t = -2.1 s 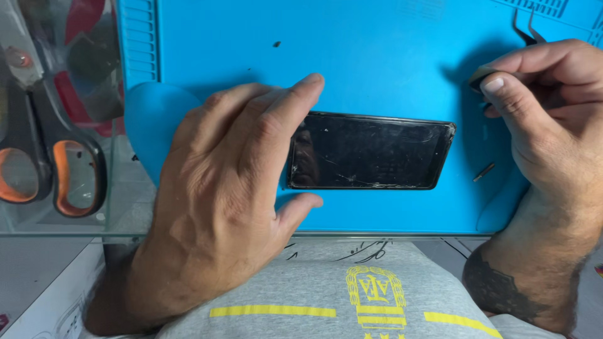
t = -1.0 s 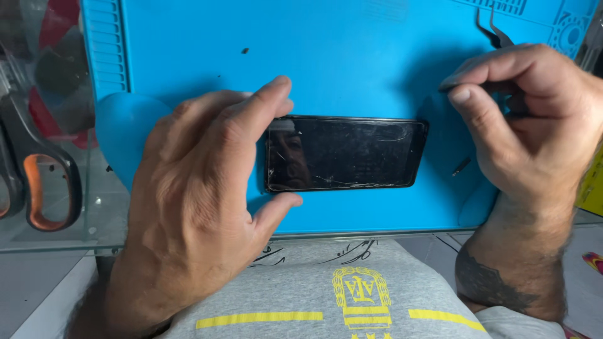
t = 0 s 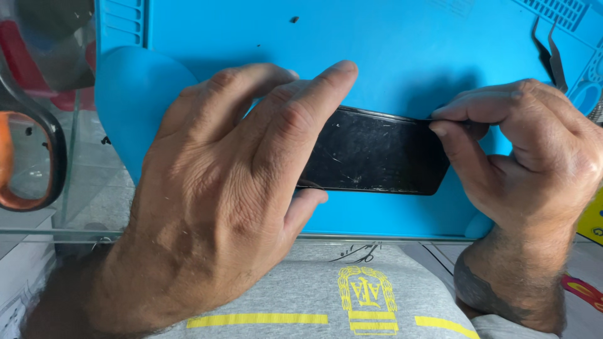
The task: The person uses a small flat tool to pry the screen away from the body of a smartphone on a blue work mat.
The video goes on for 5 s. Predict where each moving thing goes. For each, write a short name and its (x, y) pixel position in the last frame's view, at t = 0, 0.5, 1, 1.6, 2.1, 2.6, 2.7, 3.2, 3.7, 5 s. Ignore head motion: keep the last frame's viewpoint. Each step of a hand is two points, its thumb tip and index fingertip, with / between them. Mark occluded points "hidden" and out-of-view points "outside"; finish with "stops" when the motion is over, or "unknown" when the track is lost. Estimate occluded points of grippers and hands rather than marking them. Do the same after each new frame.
small flat pry tool with black grip: (447, 120) (444, 119) (439, 121) (431, 124) (426, 122) (417, 120) (418, 120) (409, 119) (409, 115) (415, 120)
left hand: (320, 200)/(345, 76) (319, 202)/(351, 85) (313, 192)/(350, 88) (314, 131)/(345, 90) (315, 131)/(347, 86) (311, 137)/(349, 86) (309, 141)/(349, 86) (321, 141)/(347, 85) (336, 157)/(347, 89) (325, 161)/(344, 90)
right hand: (435, 103)/(450, 118) (434, 102)/(449, 117) (431, 103)/(433, 117) (421, 107)/(428, 121) (415, 108)/(422, 120) (408, 105)/(415, 118) (406, 106)/(413, 116) (403, 109)/(410, 111) (411, 106)/(416, 107) (395, 108)/(414, 115)

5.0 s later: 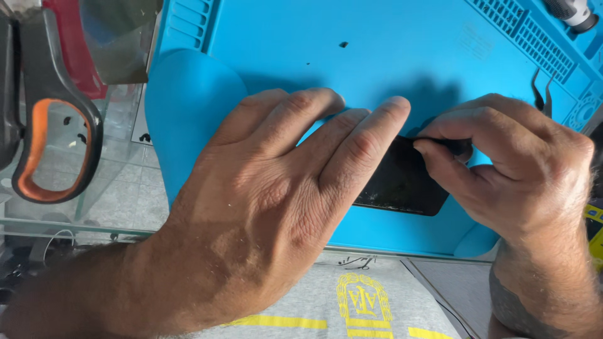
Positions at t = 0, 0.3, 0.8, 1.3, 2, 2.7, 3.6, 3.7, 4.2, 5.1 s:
small flat pry tool with black grip: (435, 141) (433, 138) (424, 135) (420, 128) (406, 127) (412, 126) (503, 111) (505, 127) (486, 144) (475, 149)
left hand: (366, 173)/(399, 110) (364, 170)/(400, 105) (369, 178)/(398, 109) (363, 150)/(392, 92) (363, 151)/(383, 84) (359, 148)/(380, 81) (336, 187)/(385, 86) (344, 215)/(393, 84) (345, 221)/(394, 83) (353, 218)/(399, 101)
right hand: (418, 128)/(435, 137) (416, 124)/(432, 131) (406, 120)/(422, 130) (407, 110)/(415, 124) (404, 129)/(408, 116) (394, 107)/(413, 120) (512, 108)/(509, 90) (508, 120)/(525, 117) (484, 135)/(492, 138) (473, 140)/(482, 149)

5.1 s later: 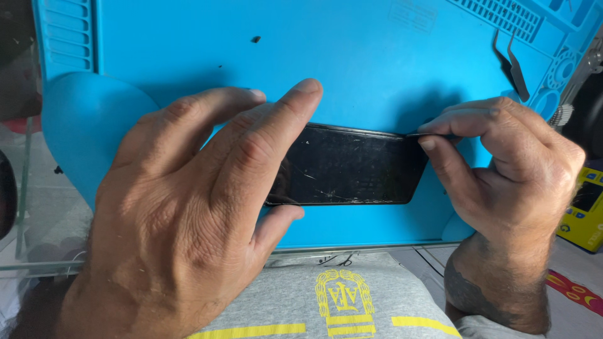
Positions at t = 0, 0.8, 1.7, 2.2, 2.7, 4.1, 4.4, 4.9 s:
small flat pry tool with black grip: (424, 135) (420, 138) (408, 132) (407, 130) (404, 128) (460, 126) (425, 132) (415, 125)
left hand: (308, 222)/(308, 106) (305, 220)/(309, 100) (309, 211)/(311, 101) (306, 206)/(310, 97) (293, 201)/(304, 97) (300, 223)/(307, 102) (306, 222)/(308, 102) (312, 220)/(307, 105)
right hand: (420, 126)/(432, 134) (411, 123)/(422, 134) (403, 121)/(412, 129) (405, 118)/(413, 129) (429, 117)/(408, 120) (468, 105)/(455, 109) (417, 120)/(430, 125) (412, 110)/(422, 123)

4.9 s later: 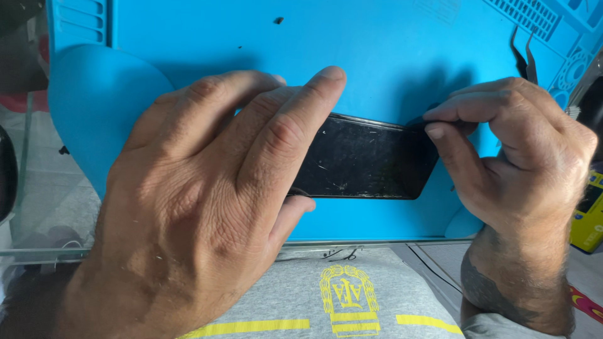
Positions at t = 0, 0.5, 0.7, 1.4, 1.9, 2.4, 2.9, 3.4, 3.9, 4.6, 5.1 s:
small flat pry tool with black grip: (432, 121) (435, 127) (431, 127) (428, 128) (426, 128) (417, 131) (414, 131) (403, 127) (393, 126) (385, 117) (442, 113)
left hand: (323, 213)/(333, 91) (326, 211)/(335, 88) (320, 206)/(332, 82) (294, 180)/(332, 79) (302, 166)/(332, 85) (312, 158)/(334, 88) (322, 157)/(335, 99) (322, 167)/(334, 103) (315, 167)/(331, 97) (317, 167)/(329, 98) (303, 167)/(326, 97)
right hand: (430, 105)/(439, 119) (424, 112)/(440, 122) (422, 109)/(431, 122) (416, 111)/(423, 122) (415, 111)/(419, 123) (404, 116)/(408, 126) (402, 115)/(407, 124) (398, 111)/(399, 124) (381, 110)/(393, 122) (368, 98)/(381, 115) (433, 105)/(438, 88)

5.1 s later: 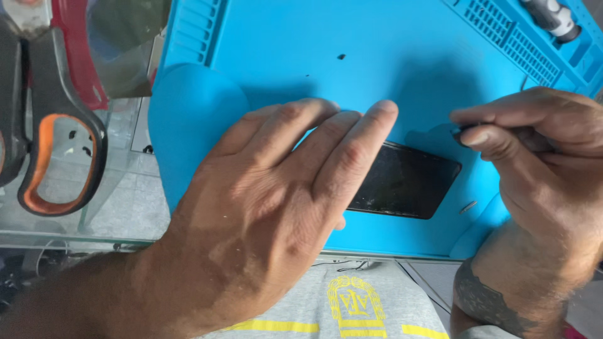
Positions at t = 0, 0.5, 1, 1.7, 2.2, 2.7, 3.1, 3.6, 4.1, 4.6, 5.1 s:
small flat pry tool with black grip: (466, 135) (478, 115) (491, 118) (511, 126) (448, 93) (430, 88) (432, 98) (476, 110) (448, 144) (423, 153) (416, 146)
left hand: (352, 171)/(390, 110) (344, 242)/(394, 117) (366, 239)/(403, 145) (371, 229)/(373, 211) (356, 309)/(338, 289) (211, 304)/(182, 297) (88, 36)/outside outside (349, 223)/(408, 123) (370, 175)/(410, 127) (357, 178)/(401, 131)
right hand: (460, 127)/(463, 113) (487, 116)/(521, 103) (496, 120)/(517, 109) (511, 127)/(521, 109) (451, 90)/(452, 83) (431, 96)/(427, 84) (424, 102)/(421, 102) (474, 111)/(486, 106) (440, 133)/(448, 140) (416, 143)/(431, 150) (412, 136)/(419, 138)

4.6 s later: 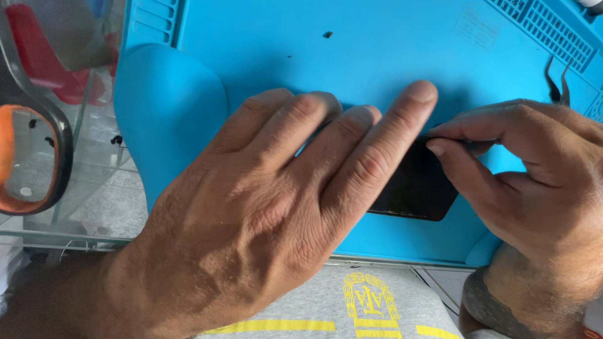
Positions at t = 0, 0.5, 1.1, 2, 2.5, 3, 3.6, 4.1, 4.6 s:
small flat pry tool with black grip: (438, 138) (430, 131) (429, 131) (439, 137) (452, 139) (460, 140) (463, 139) (434, 131) (484, 97)
left hand: (378, 166)/(421, 108) (364, 170)/(411, 114) (357, 182)/(406, 120) (350, 195)/(398, 114) (351, 197)/(399, 105) (345, 200)/(391, 99) (340, 204)/(385, 93) (350, 215)/(410, 97) (351, 227)/(416, 87)
right hand: (430, 128)/(447, 135) (425, 120)/(433, 122) (428, 123)/(437, 117) (416, 132)/(434, 124) (417, 126)/(433, 123) (423, 120)/(434, 127) (428, 119)/(435, 126) (443, 121)/(426, 106) (470, 101)/(483, 75)

